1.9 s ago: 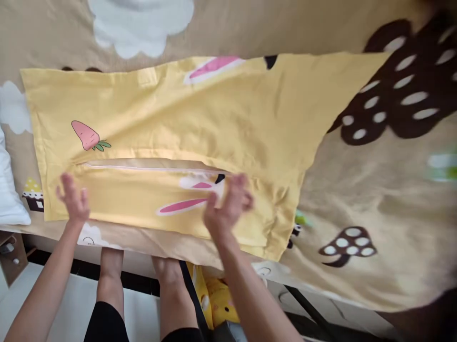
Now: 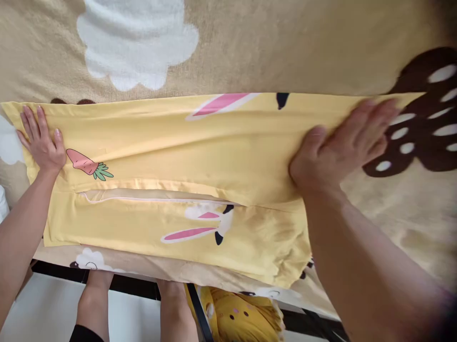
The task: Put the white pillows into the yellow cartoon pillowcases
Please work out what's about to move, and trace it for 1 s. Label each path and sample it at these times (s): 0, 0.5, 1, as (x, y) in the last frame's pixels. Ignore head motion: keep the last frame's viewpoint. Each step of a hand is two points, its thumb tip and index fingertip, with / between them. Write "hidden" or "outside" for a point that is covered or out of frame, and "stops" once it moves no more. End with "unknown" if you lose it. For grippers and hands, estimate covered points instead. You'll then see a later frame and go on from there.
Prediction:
yellow cartoon pillowcase with rabbit and carrot print: (182, 181) (167, 176) (172, 176)
left hand: (56, 128)/(34, 107) (60, 133)/(44, 113) (61, 131)/(42, 114)
right hand: (311, 126)/(365, 99) (172, 158)/(182, 129) (309, 179)/(358, 154)

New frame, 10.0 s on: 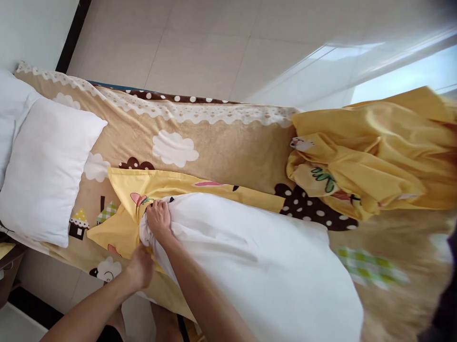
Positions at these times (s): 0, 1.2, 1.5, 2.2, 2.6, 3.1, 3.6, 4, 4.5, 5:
yellow cartoon pillowcase with rabbit and carrot print: (132, 209) (149, 195) (150, 193) (145, 203) (141, 198) (131, 198) (136, 198) (129, 199) (128, 218) (133, 207)
white pillow: (257, 266) (254, 283) (254, 282) (267, 276) (252, 268) (279, 276) (281, 280) (290, 278) (290, 284) (256, 275)
left hand: (156, 274)/(157, 270) (149, 210)/(145, 210) (145, 206)/(146, 207) (151, 222)/(154, 215) (136, 226)/(137, 218) (130, 243)/(129, 245) (131, 235)/(134, 231) (145, 265)/(149, 255) (187, 308)/(190, 303) (148, 286)/(153, 284)
right hand: (152, 212)/(150, 211) (178, 235)/(170, 215) (178, 235)/(168, 216) (183, 245)/(180, 226) (176, 273)/(157, 256) (162, 241)/(155, 234) (150, 232)/(150, 233) (153, 225)/(150, 228) (150, 235)/(147, 237) (168, 247)/(161, 240)

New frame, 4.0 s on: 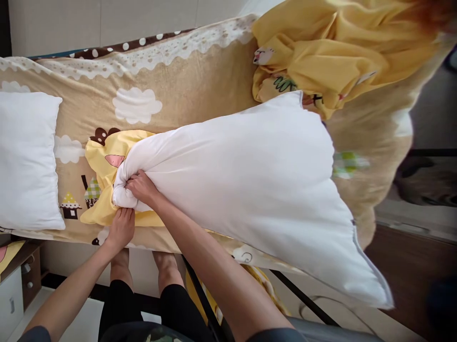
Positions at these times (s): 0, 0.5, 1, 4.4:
yellow cartoon pillowcase with rabbit and carrot print: (109, 173) (111, 189) (114, 179) (100, 193)
white pillow: (246, 190) (246, 194) (213, 196) (171, 207)
left hand: (131, 221)/(134, 213) (170, 242)/(174, 239) (137, 237)/(142, 235) (75, 227)/(70, 221)
right hand: (129, 187)/(129, 190) (129, 196)/(128, 199) (141, 199)/(136, 196) (216, 195)/(242, 188)

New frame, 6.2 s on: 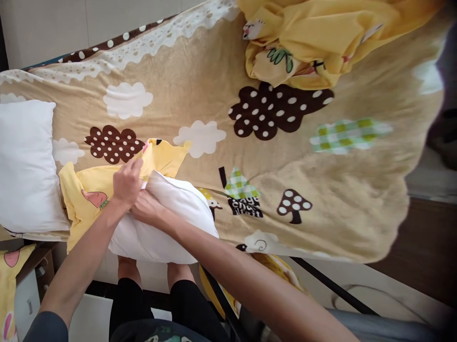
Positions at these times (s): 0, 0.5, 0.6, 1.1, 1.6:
yellow cartoon pillowcase with rabbit and carrot print: (96, 195) (107, 187) (106, 185) (97, 184) (89, 183)
white pillow: (167, 204) (170, 206) (170, 201) (165, 190) (161, 186)
left hand: (132, 172)/(137, 169) (116, 206)/(120, 198) (116, 204)/(120, 197) (130, 250)/(135, 243) (121, 240)/(121, 236)

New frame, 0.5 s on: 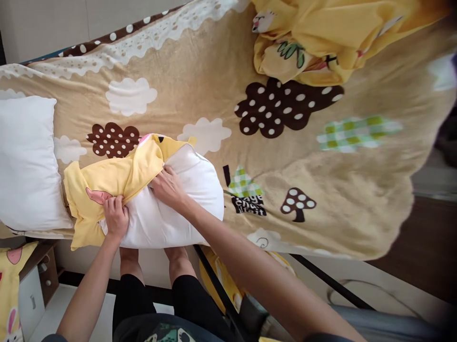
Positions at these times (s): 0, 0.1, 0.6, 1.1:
yellow cartoon pillowcase with rabbit and carrot print: (111, 185) (109, 183) (100, 182) (92, 182)
white pillow: (175, 204) (176, 200) (170, 189) (166, 184)
left hand: (120, 204)/(123, 197) (119, 203)/(123, 196) (134, 248)/(139, 241) (124, 239)/(125, 234)
right hand: (153, 178)/(149, 175) (157, 198)/(151, 183) (143, 225)/(127, 218) (126, 212)/(119, 205)

